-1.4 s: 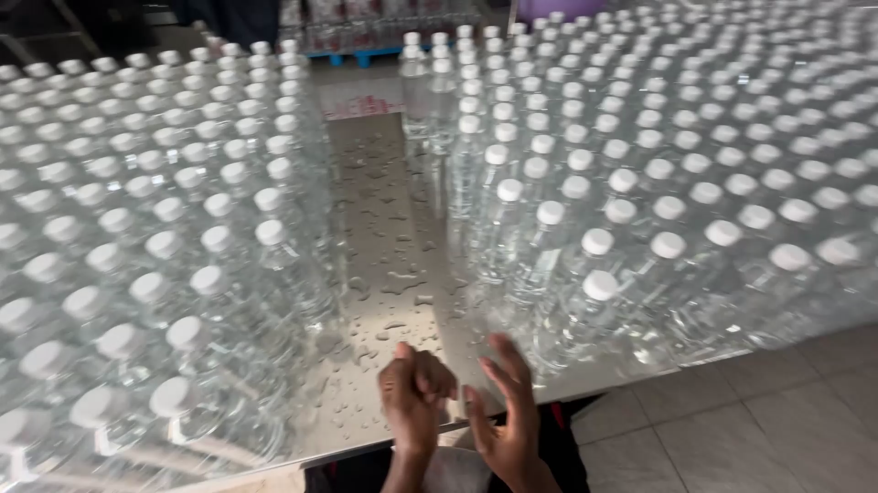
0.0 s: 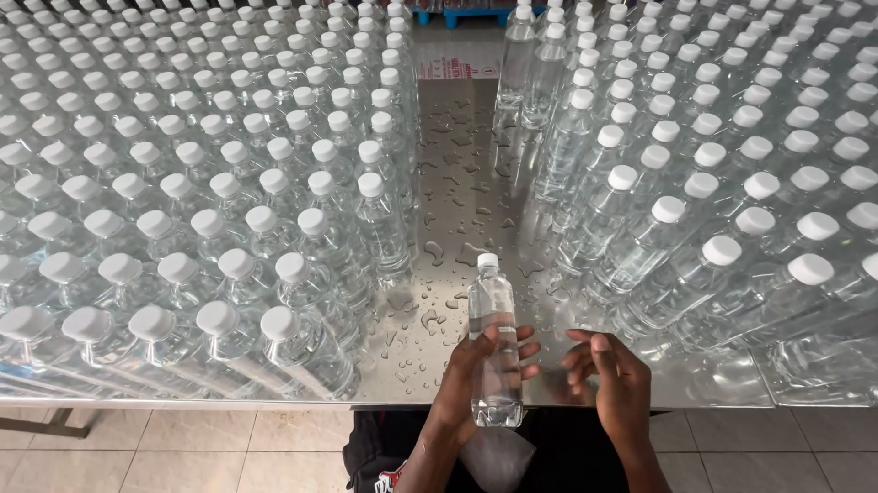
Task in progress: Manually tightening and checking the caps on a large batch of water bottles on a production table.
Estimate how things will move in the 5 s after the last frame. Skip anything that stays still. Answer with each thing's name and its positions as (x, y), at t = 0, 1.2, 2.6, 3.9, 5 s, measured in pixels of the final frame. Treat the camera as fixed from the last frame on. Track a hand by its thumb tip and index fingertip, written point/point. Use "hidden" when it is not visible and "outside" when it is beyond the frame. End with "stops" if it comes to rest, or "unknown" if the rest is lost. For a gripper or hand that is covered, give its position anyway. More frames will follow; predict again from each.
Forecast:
clear water bottle with white cap: (494, 342) (494, 338) (513, 391) (511, 441) (518, 390)
left hand: (493, 329)/(514, 319) (496, 324)/(510, 312) (521, 441)/(522, 367) (495, 485)/(541, 417) (517, 434)/(517, 363)
right hand: (597, 339)/(569, 335) (595, 344)/(576, 359) (581, 372)/(561, 326) (580, 416)/(570, 387) (572, 318)/(600, 351)

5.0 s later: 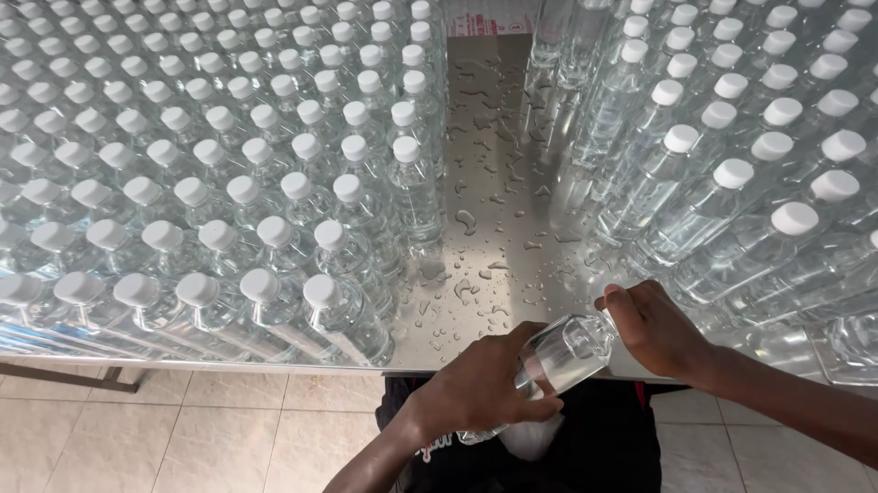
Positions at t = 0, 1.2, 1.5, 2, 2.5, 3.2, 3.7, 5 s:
clear water bottle with white cap: (551, 364) (405, 236) stops
clear water bottle with white cap: (734, 262) (734, 262) (734, 262) (702, 277) (558, 344) (532, 325) (528, 323) (555, 363)
left hand: (557, 408)/(554, 337) (469, 312)/(429, 270) (462, 301)/(431, 269) (561, 356)/(533, 296) (581, 356)/(594, 325) (548, 313)/(560, 322) (544, 313)/(551, 312) (566, 409)/(557, 330)
right hand: (610, 292)/(638, 327) (413, 239)/(407, 177) (611, 255)/(612, 224) (712, 249)/(739, 229) (557, 240)/(542, 229) (629, 286)/(607, 289) (622, 290)/(606, 295) (606, 306)/(663, 345)

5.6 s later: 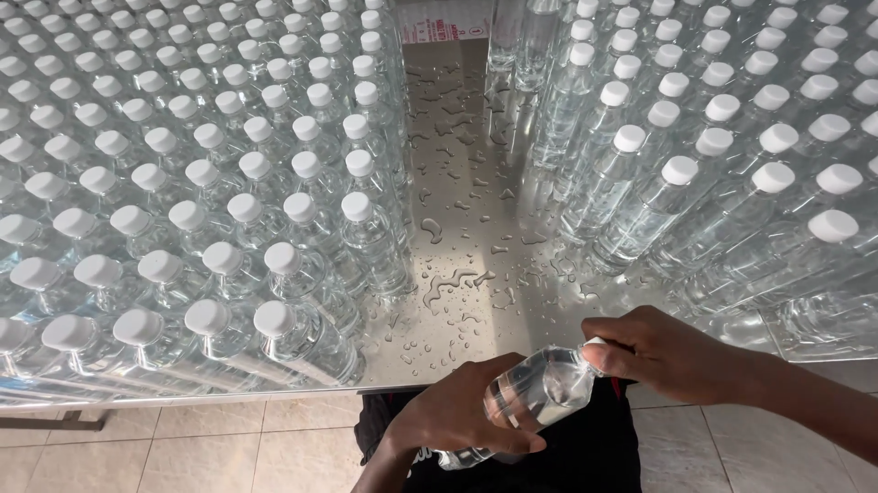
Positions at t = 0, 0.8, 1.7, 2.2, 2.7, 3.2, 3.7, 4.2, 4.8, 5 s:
clear water bottle with white cap: (528, 397) (550, 448) (463, 311) (363, 294) stops
left hand: (539, 444)/(546, 384) outside/(562, 459) (492, 329)/(427, 288) (427, 359)/(395, 327) (440, 357)/(396, 322) (446, 374)/(434, 349) (442, 378)/(432, 351) (444, 379)/(433, 351) (448, 379)/(438, 354) (452, 382)/(444, 354)
right hand: (586, 352)/(625, 368) (618, 404)/(623, 413) (465, 304)/(459, 282) (372, 290)/(354, 233) (496, 295)/(478, 265) (323, 280)/(300, 254) (309, 264)/(289, 257) (313, 257)/(281, 254) (321, 255)/(291, 251) (344, 259)/(323, 248)

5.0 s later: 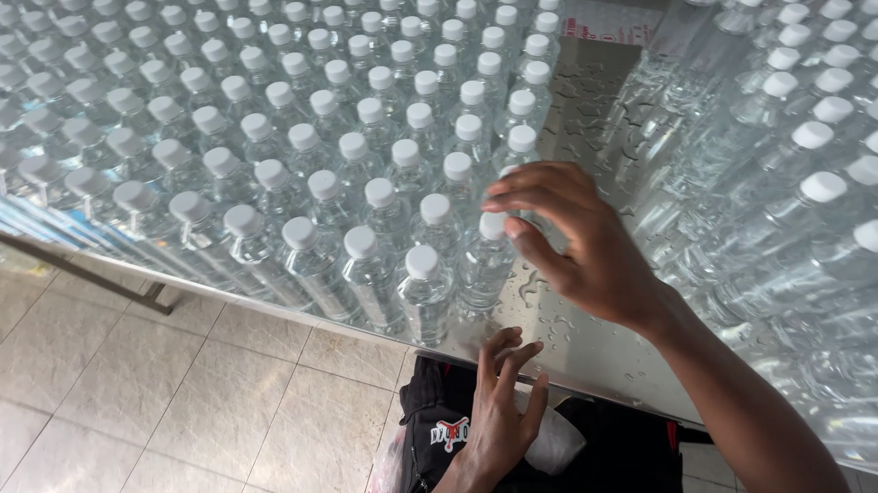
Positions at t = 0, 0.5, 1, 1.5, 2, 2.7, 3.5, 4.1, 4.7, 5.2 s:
clear water bottle with white cap: (756, 233) (756, 233) (795, 273) (756, 367) (631, 389) (621, 357) (616, 351) (631, 417) (618, 427) (620, 455)
left hand: (542, 375)/(542, 346) (577, 385)/(580, 355) (591, 392)/(596, 362) (677, 419)/(663, 335) (639, 372)/(644, 365) (631, 338)/(637, 337) (647, 377)/(621, 331) (647, 468)/(674, 411) (608, 471)/(652, 428) (597, 481)/(638, 464)
right hand: (509, 226)/(488, 210) (870, 447)/(841, 444) (839, 214)/(876, 199) (764, 329)/(768, 305) (687, 301)/(672, 282) (710, 338)/(702, 304) (697, 345)/(689, 305) (698, 398)/(686, 367) (715, 428)/(696, 387) (717, 455)/(723, 437)

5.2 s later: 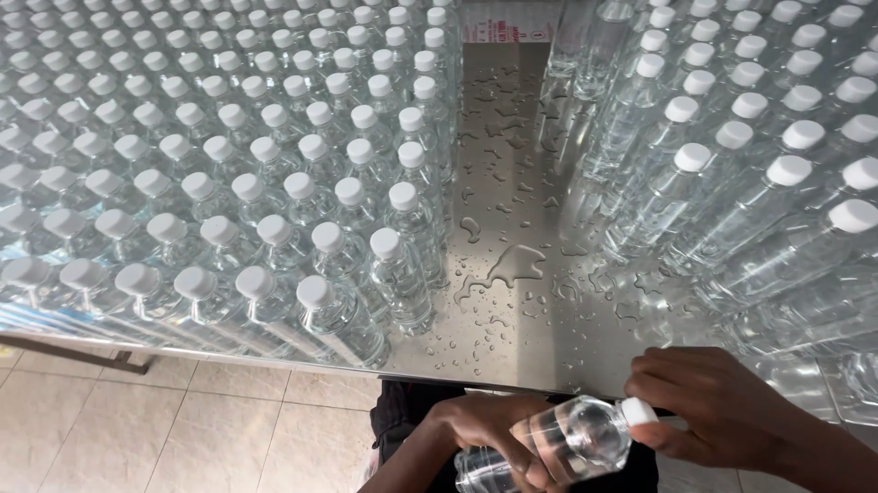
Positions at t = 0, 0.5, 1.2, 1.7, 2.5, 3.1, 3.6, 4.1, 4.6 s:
clear water bottle with white cap: (551, 445) (566, 475) (573, 361) (526, 326) (388, 333) (398, 327) stops
right hand: (636, 430)/(648, 410) (645, 449)/(681, 460) (631, 318)/(632, 321) (565, 305)/(555, 290) (393, 328)/(378, 266) (409, 366)/(415, 293) (446, 305)/(447, 264) (433, 260)/(450, 198) (434, 261)/(447, 197)

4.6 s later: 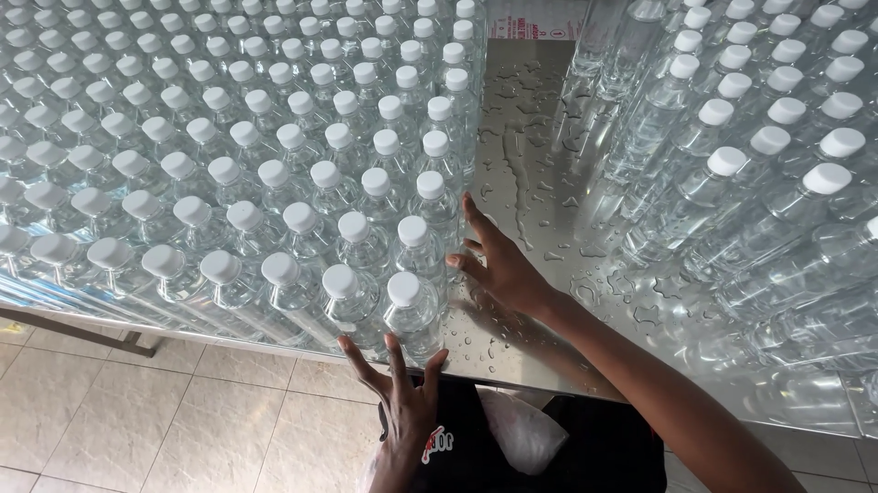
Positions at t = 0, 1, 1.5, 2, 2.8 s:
left hand: (445, 354)/(389, 339) (448, 355)/(375, 349) (448, 360)/(354, 357) (445, 384)/(360, 355) (441, 387)/(360, 360)
right hand: (452, 260)/(467, 196) (465, 229)/(465, 205) (495, 201)/(496, 176) (488, 142)/(484, 131) (493, 161)/(512, 128)

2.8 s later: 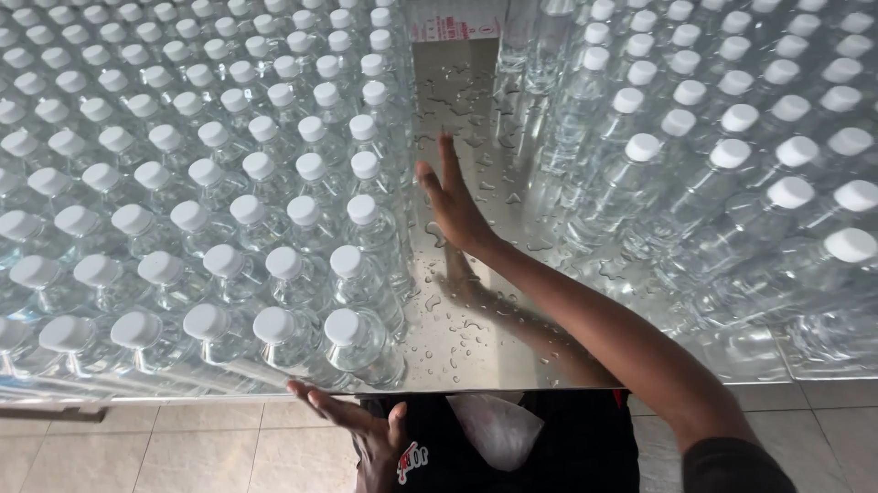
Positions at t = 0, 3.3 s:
left hand: (401, 407)/(311, 396) (527, 482)/(538, 469)
right hand: (423, 170)/(440, 133) (619, 141)/(665, 156)

